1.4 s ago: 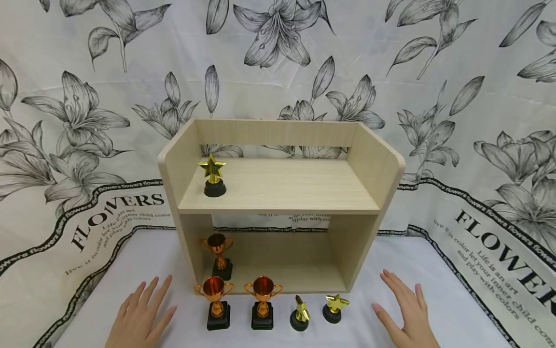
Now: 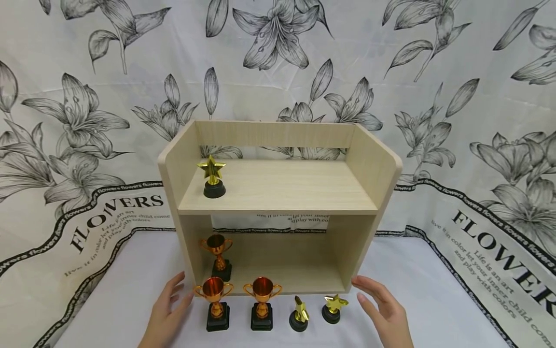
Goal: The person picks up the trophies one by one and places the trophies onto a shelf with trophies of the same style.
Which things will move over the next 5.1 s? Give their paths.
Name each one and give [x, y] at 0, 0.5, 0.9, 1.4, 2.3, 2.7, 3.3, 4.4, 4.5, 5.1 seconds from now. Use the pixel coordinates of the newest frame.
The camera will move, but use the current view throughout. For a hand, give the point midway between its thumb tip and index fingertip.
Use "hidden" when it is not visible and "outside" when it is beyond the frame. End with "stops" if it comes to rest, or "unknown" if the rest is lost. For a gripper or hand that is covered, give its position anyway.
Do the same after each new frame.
right hand: [364, 282] [355, 278] [354, 272] [347, 277] [341, 295] [340, 295] [341, 295] [341, 290] stops

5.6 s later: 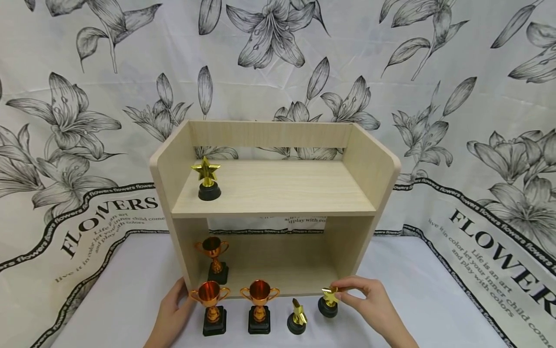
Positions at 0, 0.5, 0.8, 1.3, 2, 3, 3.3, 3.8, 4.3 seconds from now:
gold star trophy with black base: [328, 302] [328, 301] [327, 301] [327, 300] [326, 297] [321, 292] [319, 291] [317, 289] [316, 286]
right hand: [340, 288] [339, 287] [338, 287] [339, 284] [338, 282] [332, 276] [331, 275] [330, 272] [329, 269]

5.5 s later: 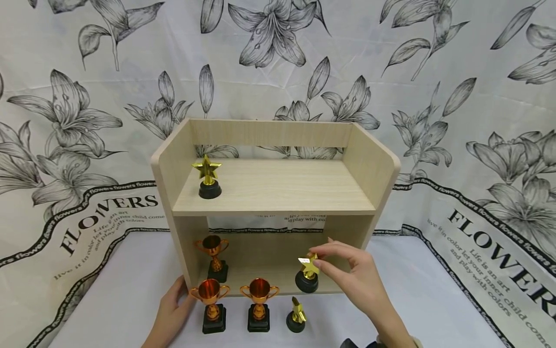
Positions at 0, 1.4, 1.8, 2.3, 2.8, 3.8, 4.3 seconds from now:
gold star trophy with black base: [308, 274] [299, 257] [297, 252] [294, 245] [291, 238] [285, 225] [282, 216]
right hand: [321, 259] [312, 239] [309, 233] [307, 227] [304, 219] [296, 204] [294, 196]

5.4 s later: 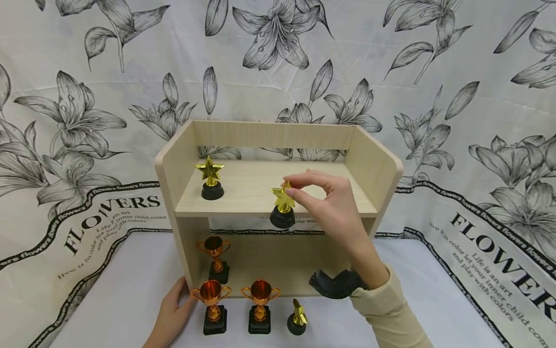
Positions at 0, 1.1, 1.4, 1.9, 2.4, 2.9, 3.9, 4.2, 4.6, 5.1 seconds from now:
gold star trophy with black base: [282, 206] [279, 188] [278, 184] stops
right hand: [293, 186] [290, 169] [287, 166] [287, 164] [288, 164] [287, 163] [299, 161] [301, 164] [307, 173] [315, 183]

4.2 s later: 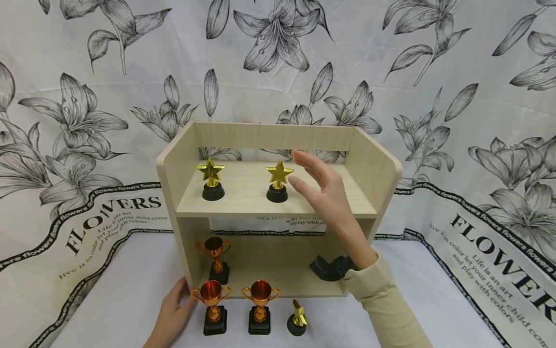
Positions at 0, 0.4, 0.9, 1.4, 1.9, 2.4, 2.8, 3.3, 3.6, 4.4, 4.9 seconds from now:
right hand: [301, 165] [306, 174] [314, 184] [315, 195] [317, 204] [318, 216] [319, 223] [321, 233] [322, 238] [323, 258] [323, 265]

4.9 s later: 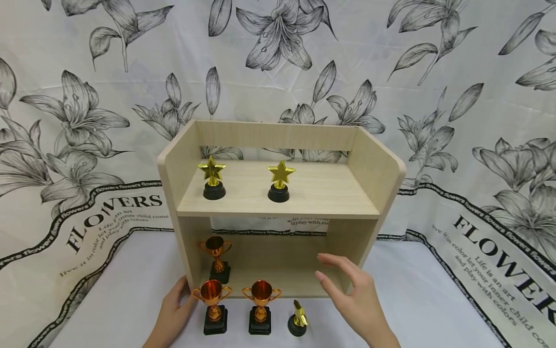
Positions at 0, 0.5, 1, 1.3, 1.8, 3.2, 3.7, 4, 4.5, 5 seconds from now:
right hand: [325, 266] [321, 276] [317, 286] [313, 291] [308, 298] [305, 311] [305, 311] [305, 311] [307, 310] [309, 308]

